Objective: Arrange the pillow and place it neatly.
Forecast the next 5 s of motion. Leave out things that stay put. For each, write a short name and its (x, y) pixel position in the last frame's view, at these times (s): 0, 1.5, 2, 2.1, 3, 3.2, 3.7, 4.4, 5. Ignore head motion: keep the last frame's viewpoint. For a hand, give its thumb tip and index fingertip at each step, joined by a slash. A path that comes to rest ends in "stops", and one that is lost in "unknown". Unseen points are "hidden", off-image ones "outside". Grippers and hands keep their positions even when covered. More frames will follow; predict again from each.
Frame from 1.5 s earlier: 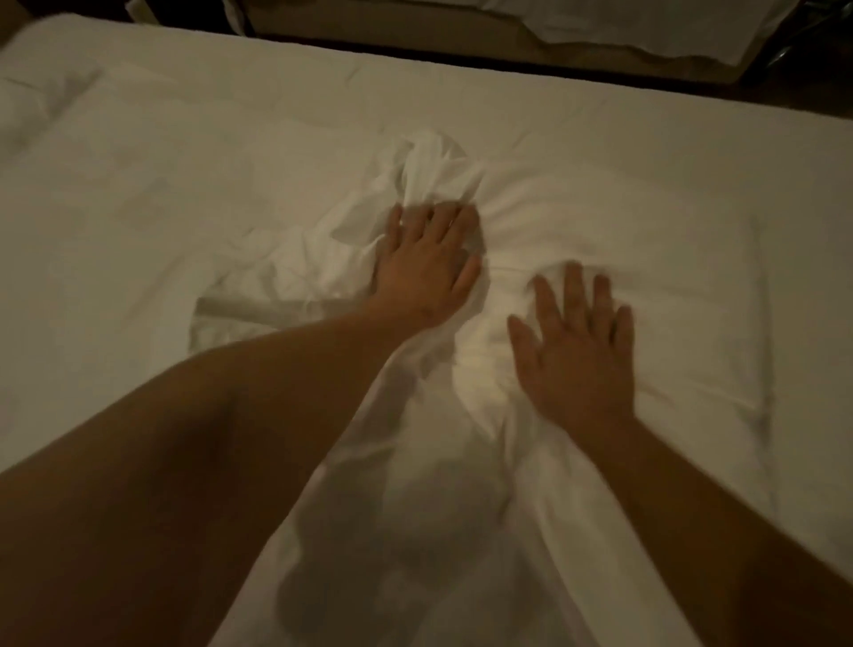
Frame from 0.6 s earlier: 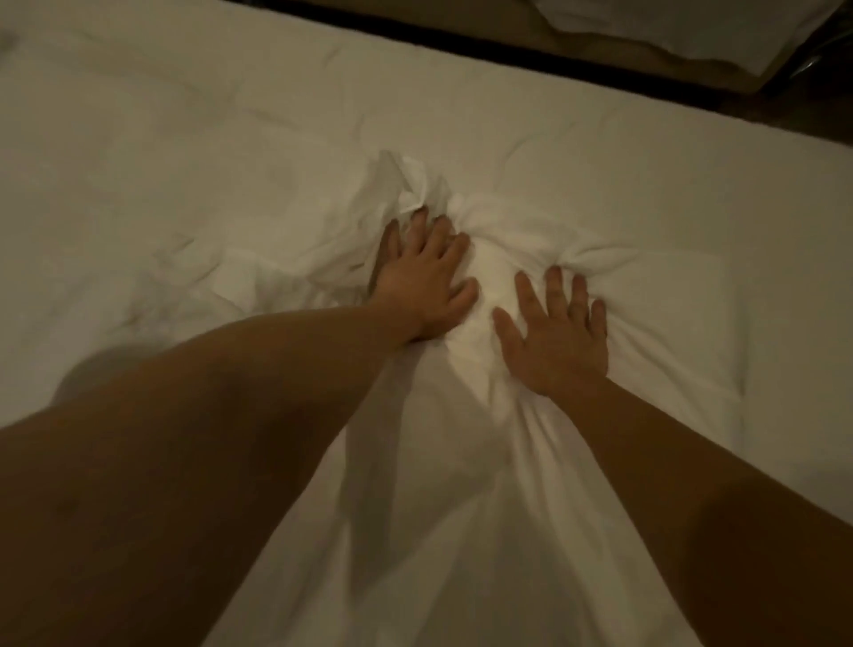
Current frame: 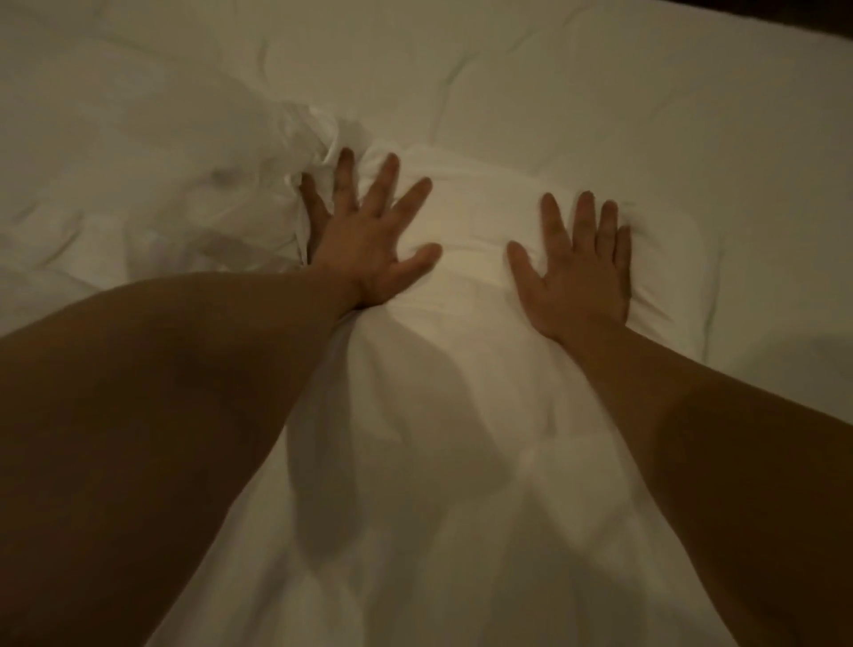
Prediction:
folded white duvet: (446, 387) (449, 498) (440, 467) (444, 484) (433, 558) (435, 550) outside outside outside
left hand: (434, 246)/(421, 179) (420, 391)/(415, 313) (422, 388)/(415, 315) (421, 405)/(411, 326) (404, 527)/(402, 457) (407, 531)/(408, 452) outside outside outside
right hand: (517, 247)/(552, 200) (561, 453)/(621, 389) (539, 429)/(592, 377) (539, 437)/(593, 389) (482, 629)/(541, 572) (477, 622)/(535, 565) outside outside outside

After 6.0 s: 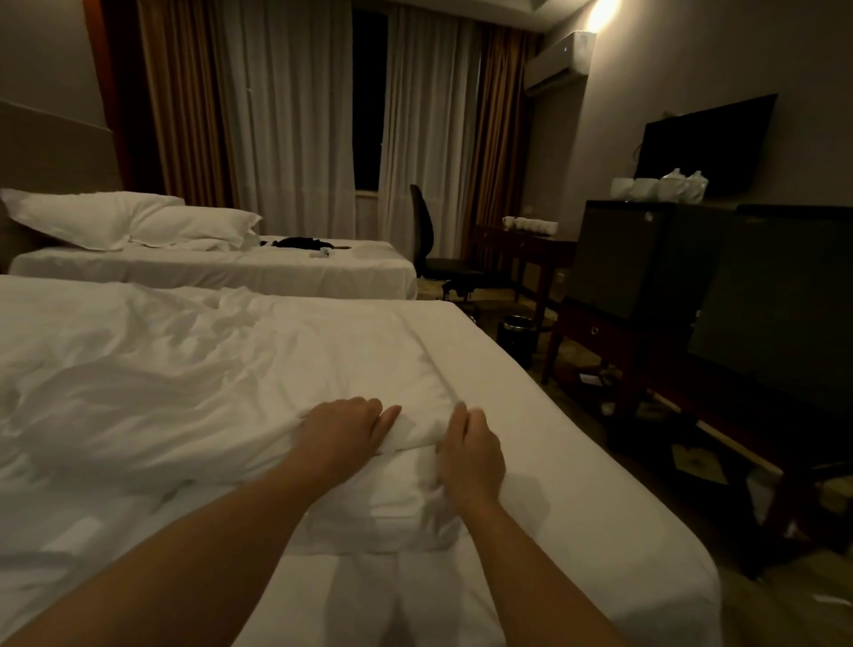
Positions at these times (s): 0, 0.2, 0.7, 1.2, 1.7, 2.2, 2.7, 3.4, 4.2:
folded white duvet: (307, 400) (282, 409) (274, 409) (255, 414) (281, 394) (277, 392) (263, 422) (245, 424) (234, 404)
left hand: (393, 408)/(366, 429) (322, 404)/(300, 410) (251, 396)/(226, 378) (186, 430)/(167, 401) (199, 343)/(199, 332) (199, 371)/(177, 361) (212, 403)/(193, 379) (275, 469)/(248, 451) (281, 397)/(246, 441)
right hand: (456, 401)/(449, 428) (353, 407)/(369, 400) (311, 427)/(336, 422) (261, 442)/(288, 399) (217, 380)/(234, 351) (239, 391)/(259, 365) (340, 432)/(365, 401) (376, 464)/(398, 482) (370, 361)/(377, 379)

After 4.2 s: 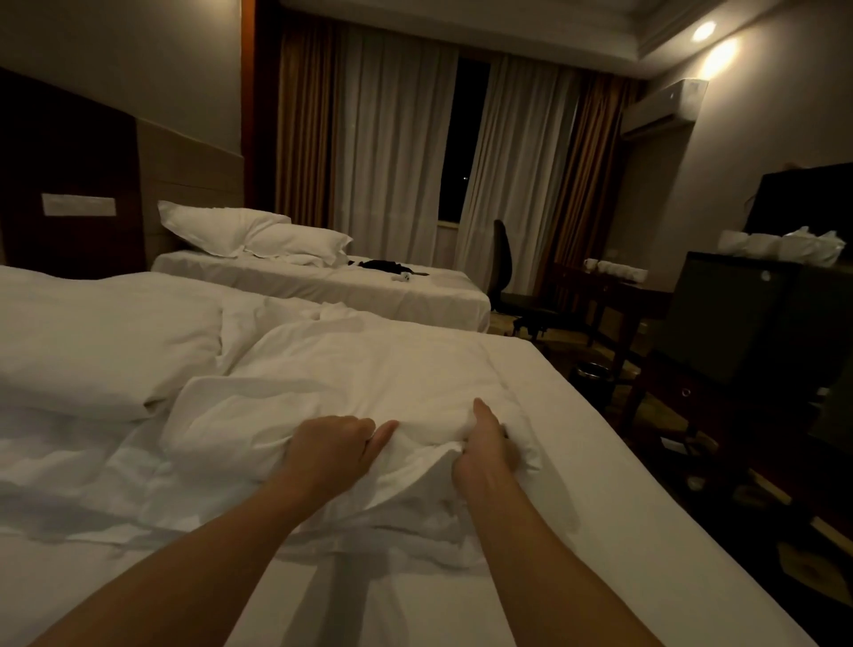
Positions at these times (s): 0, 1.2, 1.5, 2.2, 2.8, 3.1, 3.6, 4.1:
folded white duvet: (346, 414) (354, 404) (345, 411) (358, 400) (357, 415) stops
left hand: (392, 415)/(353, 450) (396, 414)/(361, 450) (377, 418)/(343, 444) (356, 411)/(313, 426) (330, 438)/(295, 434) (349, 416)/(307, 422) (337, 431)/(303, 436) (399, 426)/(369, 432)
right hand: (471, 393)/(473, 411) (483, 377)/(486, 401) (477, 405)/(474, 429) (501, 390)/(488, 419) (486, 419)/(504, 429) (493, 406)/(509, 417) (496, 426)/(498, 435) (522, 438)/(505, 468)

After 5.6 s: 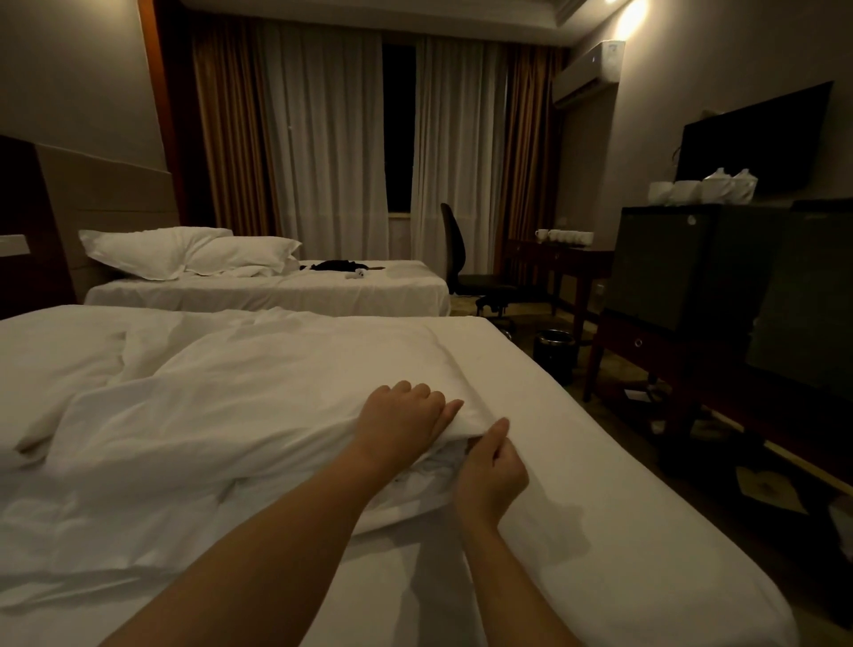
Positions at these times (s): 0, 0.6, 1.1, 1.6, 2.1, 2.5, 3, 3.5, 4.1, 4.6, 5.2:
folded white duvet: (280, 414) (273, 408) (275, 404) (277, 409) (273, 410) (275, 406) (270, 411) (274, 413) (274, 428) (265, 423) (266, 427)
left hand: (453, 400)/(424, 416) (476, 380)/(441, 409) (479, 371)/(448, 404) (489, 381)/(449, 414) (486, 382)/(450, 414) (487, 362)/(451, 405) (451, 373)/(418, 399) (397, 378)/(359, 421) (287, 410)/(259, 429) (235, 401)/(215, 433) (209, 410)/(164, 455)
right hand: (503, 424)/(470, 444) (520, 425)/(485, 423) (513, 430)/(473, 442) (528, 434)/(482, 450) (531, 430)/(490, 438) (508, 435)/(462, 450) (508, 419)/(486, 423) (515, 413)/(476, 428) (383, 379)/(397, 414) (369, 387)/(385, 419) (314, 405)/(337, 441)

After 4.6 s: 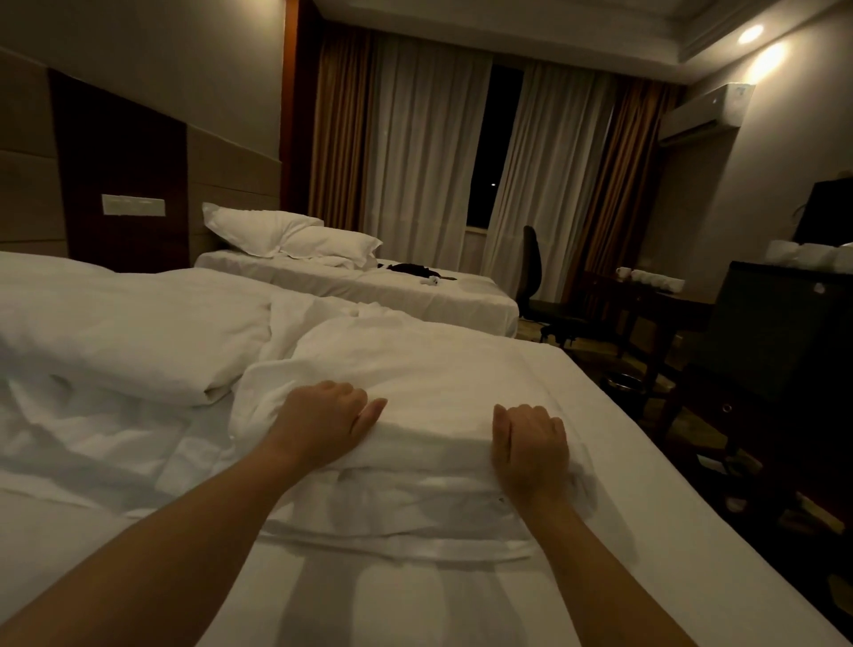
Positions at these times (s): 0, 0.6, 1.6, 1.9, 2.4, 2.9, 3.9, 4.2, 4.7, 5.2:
left hand: (381, 388)/(350, 412) (356, 391)/(314, 423) (324, 369)/(291, 417) (289, 372)/(284, 417) (309, 365)/(299, 413) (309, 375)/(303, 419) (341, 370)/(320, 419) (321, 367)/(317, 393) (315, 355)/(286, 405) (291, 379)/(266, 416)
right hand: (503, 402)/(505, 435) (444, 407)/(459, 445) (369, 441)/(383, 489) (434, 386)/(415, 416) (482, 396)/(489, 405) (524, 414)/(504, 431) (568, 394)/(566, 407) (575, 403)/(567, 416) (566, 412)/(558, 435) (564, 425)/(547, 453)

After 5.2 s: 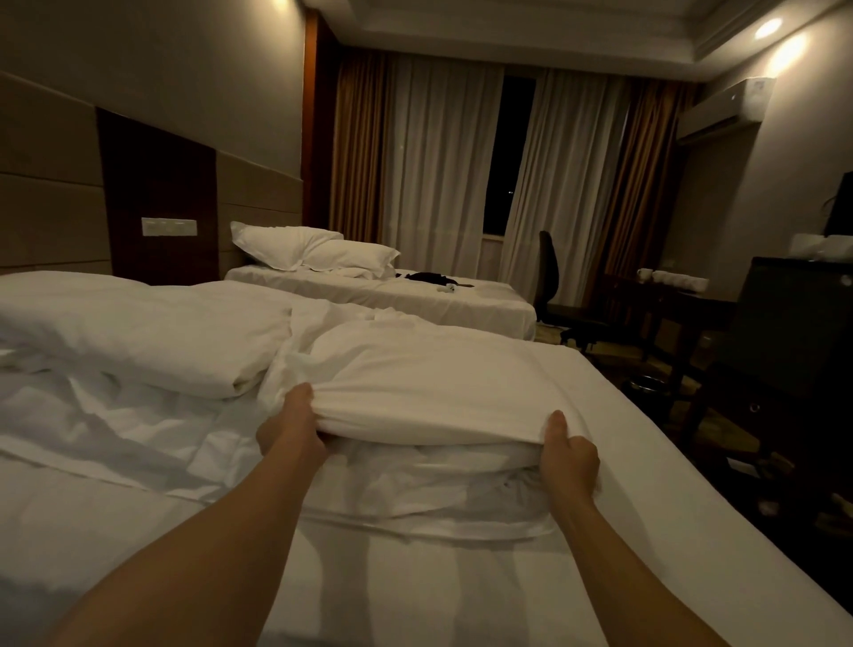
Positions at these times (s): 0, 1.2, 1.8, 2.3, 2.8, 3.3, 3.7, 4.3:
folded white duvet: (413, 407) (420, 401) (417, 404) (430, 391) (435, 369) (445, 375) (459, 382) (461, 367)
left hand: (309, 373)/(288, 409) (284, 388)/(293, 415) (404, 374)/(408, 345) (431, 352)/(425, 340) (431, 330)/(425, 326) (441, 330)/(431, 325) (447, 333)/(431, 343) (443, 322)/(423, 332)
right hand: (564, 413)/(550, 441) (498, 426)/(510, 399) (434, 399)/(446, 375) (444, 367)/(452, 353) (447, 335)/(451, 332) (454, 343)/(459, 337) (460, 340)/(466, 338) (468, 325)/(490, 342)

